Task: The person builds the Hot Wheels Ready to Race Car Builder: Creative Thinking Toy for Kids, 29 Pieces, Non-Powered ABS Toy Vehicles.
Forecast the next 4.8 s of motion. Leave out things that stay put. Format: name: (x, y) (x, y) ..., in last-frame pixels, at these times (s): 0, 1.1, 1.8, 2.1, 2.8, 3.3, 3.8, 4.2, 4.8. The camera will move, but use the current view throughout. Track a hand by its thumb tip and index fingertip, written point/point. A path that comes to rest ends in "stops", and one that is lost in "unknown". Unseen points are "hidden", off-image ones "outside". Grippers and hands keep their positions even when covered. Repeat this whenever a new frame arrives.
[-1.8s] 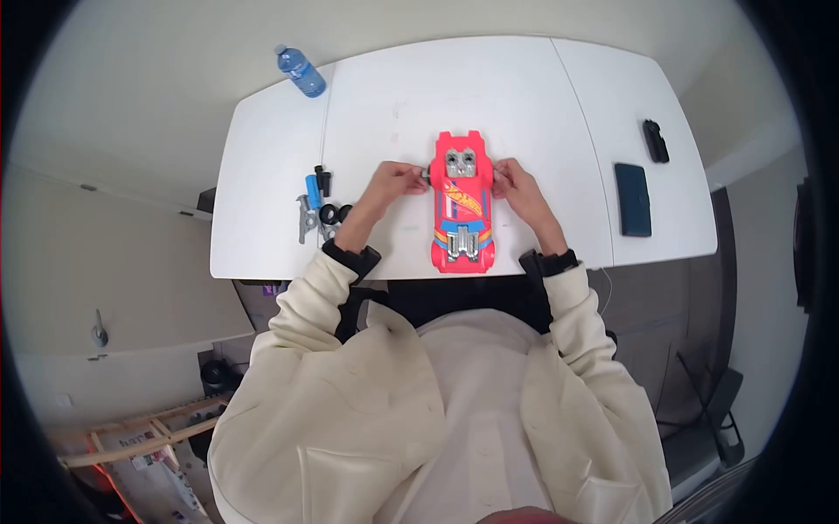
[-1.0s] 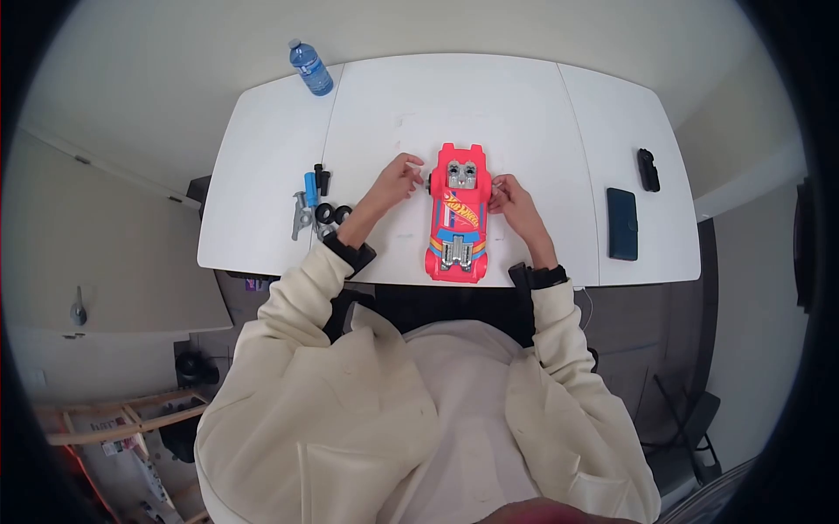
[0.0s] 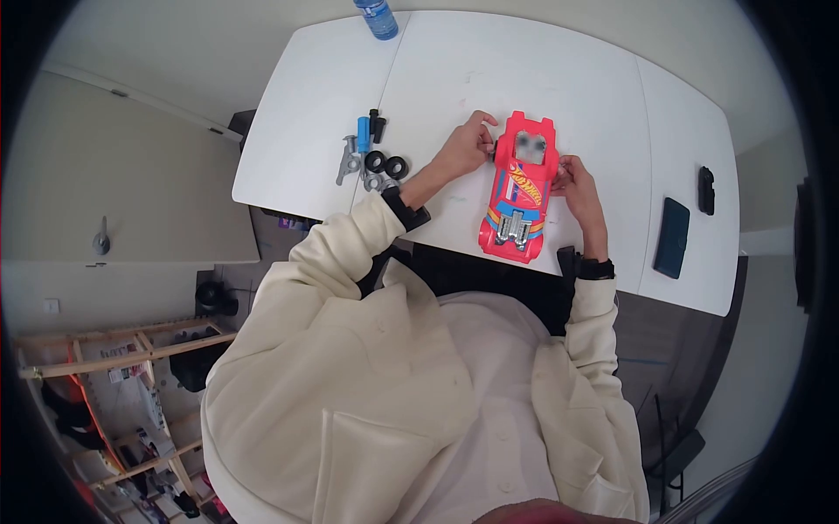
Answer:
red and yellow toy car: (520, 187) (538, 202) (522, 188) (530, 178) stops
black toy tire: (396, 166) (543, 202) (534, 242) (529, 240) hidden hidden hidden hidden hidden
black toy tire: (375, 161) (375, 161) (375, 161) (375, 161) (375, 161) (375, 161) (378, 156) (402, 148) (498, 220)
left hand: (487, 144)/(494, 122) (526, 230)/(552, 194) (505, 228)/(493, 183) (505, 209)/(492, 175) (457, 186)/(464, 174) (372, 160)/(373, 158) (374, 164)/(374, 152) (398, 155)/(394, 153) (494, 222)/(496, 223)
right hand: (558, 163)/(555, 160) (555, 233)/(561, 219) (560, 256)/(566, 233) (559, 249)/(561, 225) (558, 245)/(562, 215) (558, 241)/(566, 215) (555, 241)/(568, 213) (549, 237)/(560, 213) (547, 233)/(559, 207)

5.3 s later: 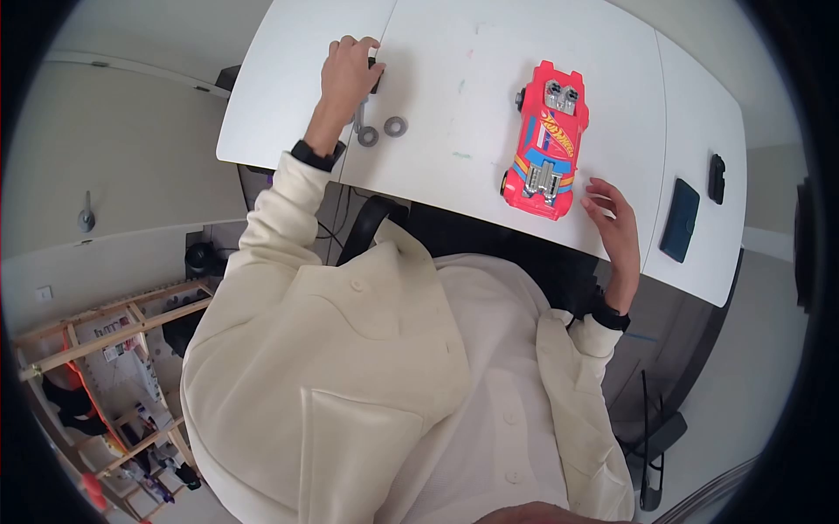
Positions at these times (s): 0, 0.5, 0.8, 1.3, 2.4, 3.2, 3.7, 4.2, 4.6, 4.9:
black axle bolt: (376, 79) (390, 74) (417, 85) (556, 189) (612, 205) (600, 218) (609, 222) (610, 222) (607, 223) (604, 224)
black axle bolt: (371, 62) (372, 71) (419, 92) (543, 170) hidden hidden hidden hidden hidden (444, 149)
gray wheel rim ring: (395, 126) (395, 126) (395, 126) (395, 126) hidden (468, 147) (597, 212) (596, 216) (596, 215) (580, 211)
gray wheel rim ring: (368, 135) (368, 135) (368, 135) (368, 135) (368, 135) (368, 135) (368, 135) (371, 137) (388, 141) (474, 164)
left hand: (379, 55)/(378, 38) (398, 61)/(387, 48) (430, 69)/(416, 64) (564, 187)/(566, 178) (416, 114)/(441, 117) (462, 157)/(477, 113) (481, 162)/(492, 143) (374, 144)/(357, 133) (391, 147)/(381, 140) (477, 173)/(484, 153)
right hand: (582, 197)/(591, 178) (588, 202)/(595, 182) (588, 199)/(592, 179) (544, 194)/(561, 149) (619, 203)/(613, 194) (576, 203)/(575, 189) (599, 211)/(596, 194) (600, 209)/(600, 195) (591, 222)/(604, 201) (579, 221)/(593, 201)

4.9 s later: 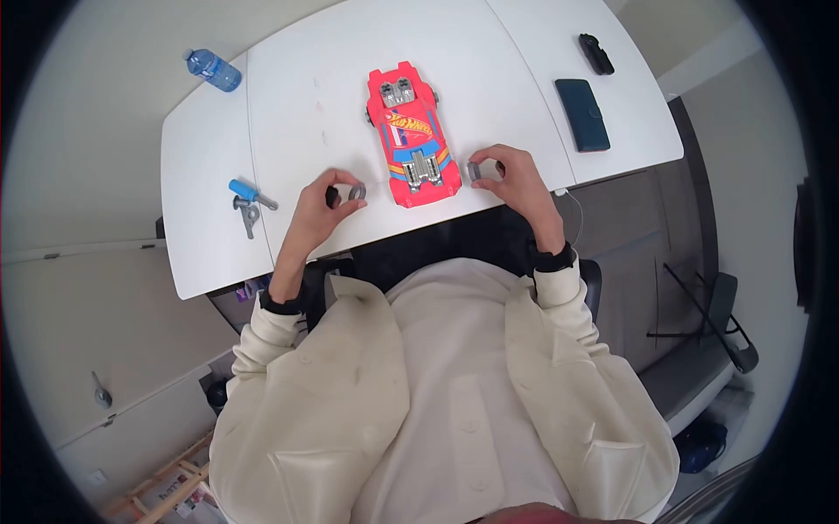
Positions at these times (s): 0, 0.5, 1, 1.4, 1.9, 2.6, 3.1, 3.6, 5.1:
black axle bolt: (501, 168) (489, 163) (490, 163) (489, 166) (504, 160) (472, 166) stops
black axle bolt: (333, 196) (364, 201) (368, 202) (370, 198) hidden hidden hidden hidden hidden
gray wheel rim ring: (357, 194) (386, 187) (392, 189) (391, 190) hidden hidden hidden hidden hidden
left hand: (360, 200)/(357, 181) (391, 198)/(384, 178) (398, 198)/(387, 177) (398, 201)/(392, 181) (418, 195)/(391, 181) stops
right hand: (475, 180)/(474, 156) (464, 182)/(462, 156) (465, 183)/(463, 158) (462, 182)/(465, 162) (491, 172)/(482, 143) (469, 177)/(468, 162) (488, 151)/(481, 145) (471, 174)/(467, 159) (471, 165)/(465, 160)

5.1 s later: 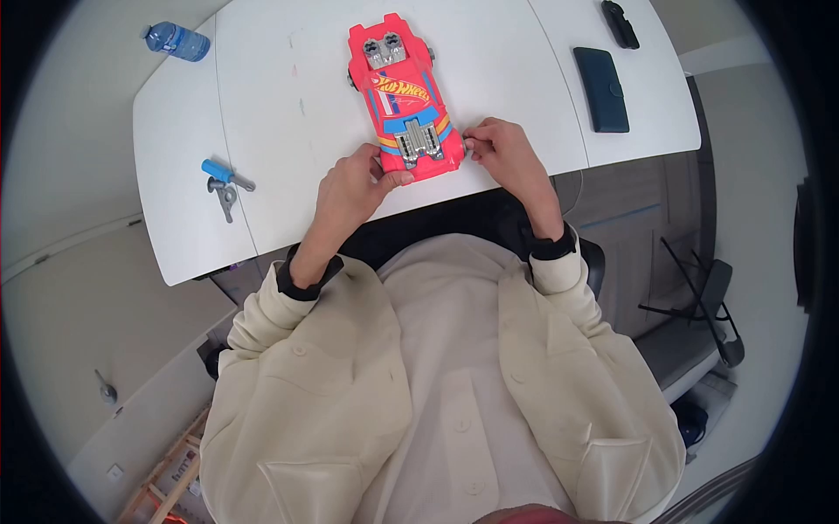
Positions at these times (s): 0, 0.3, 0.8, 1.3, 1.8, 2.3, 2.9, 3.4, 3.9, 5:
red and yellow toy car: (404, 100) (405, 99) (404, 99) (402, 101) (404, 99) (403, 100) (403, 100) (402, 104) (395, 110) (376, 140)
black axle bolt: (468, 144) (467, 144) (435, 169) stops
black axle bolt: hidden hidden hidden (369, 163) (377, 168) (381, 165) (386, 165) (387, 168) (394, 172) (420, 87)
left hand: (413, 174)/(381, 160) (410, 174)/(381, 160) (349, 161)/(342, 132) (362, 157)/(364, 151) (367, 157)/(374, 149) (367, 172)/(367, 137) (374, 168)/(375, 136) (378, 162)/(382, 141) (385, 166)/(372, 128) (357, 171)/(354, 107)
right hand: (473, 139)/(466, 132) (477, 148)/(463, 134) (479, 136)/(470, 123) (442, 149)/(447, 124) (439, 153)/(443, 131) (441, 155)/(444, 130) (444, 150)/(447, 128) (445, 152)/(444, 127) (438, 179)/(426, 111) (432, 128)/(436, 132)

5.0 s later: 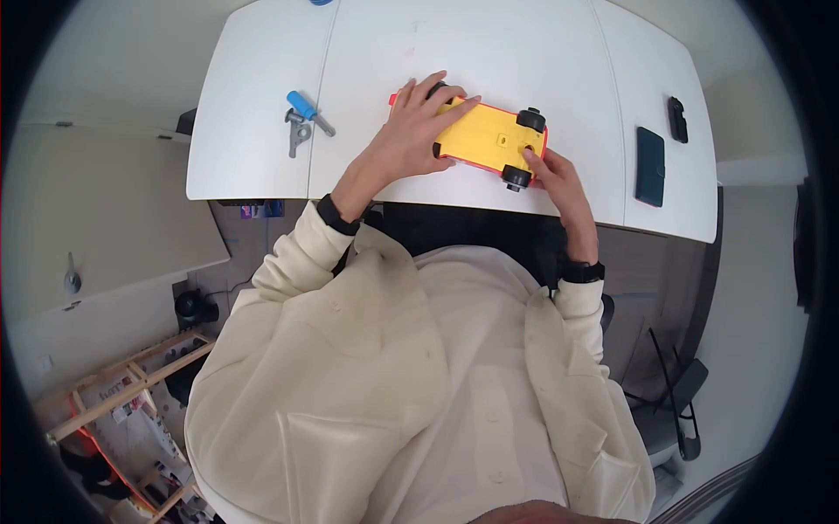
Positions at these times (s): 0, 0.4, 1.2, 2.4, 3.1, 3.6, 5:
red and yellow toy car: (478, 136) (461, 128) stops
gray bumper piece with ring: (298, 135) (298, 135) (295, 150) (536, 144) (532, 146) (542, 151) (542, 151)
gray plastic screw: (292, 117) (292, 117) (292, 117) (292, 117) (325, 132) (327, 137) (537, 150)
blue-handled toy screwdriver: (308, 111) (308, 111) (308, 111) (308, 111) (308, 111) (308, 111) (377, 88)
left hand: (452, 155)/(479, 100) (386, 101)/(384, 69) (300, 161)/(289, 154) (419, 125)/(418, 95) (321, 135)/(313, 123) (337, 144)/(333, 121) (391, 105)/(384, 89)
right hand: (527, 146)/(521, 152) (536, 158)/(535, 145) (550, 165)/(547, 153) (533, 154)/(542, 144) (537, 151)/(549, 130) (556, 153)/(560, 137) (543, 161)/(537, 135)

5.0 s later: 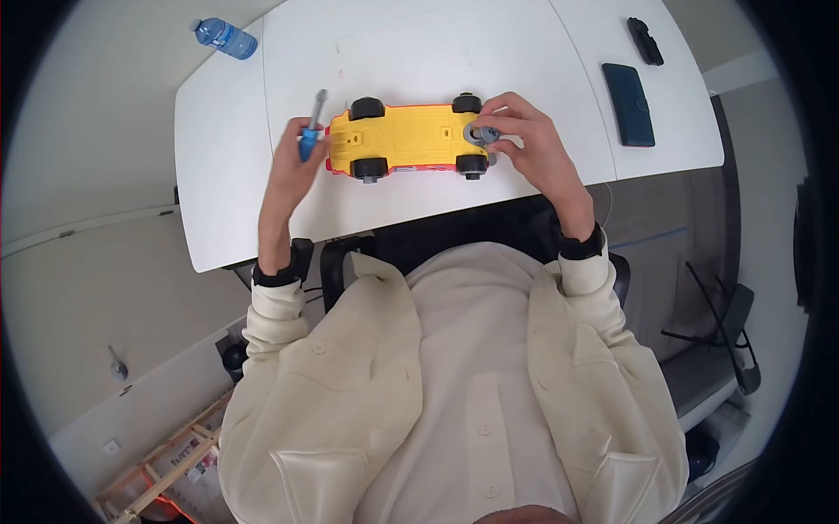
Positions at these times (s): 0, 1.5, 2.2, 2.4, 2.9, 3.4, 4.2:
blue-handled toy screwdriver: (312, 128) (336, 124) (291, 125) (283, 129) (285, 126) (286, 132) (284, 133)
left hand: (326, 143)/(315, 128) (367, 142)/(335, 138) (307, 125)/(304, 118) (287, 141)/(279, 120) (292, 136)/(278, 118) (283, 132)/(265, 111) (347, 139)/(336, 120)
right hand: (494, 145)/(476, 122) (480, 141)/(474, 132) (487, 137)/(480, 124) (486, 138)/(477, 123) (482, 137)/(474, 122) (484, 138)/(488, 108) (466, 169)/(485, 109)

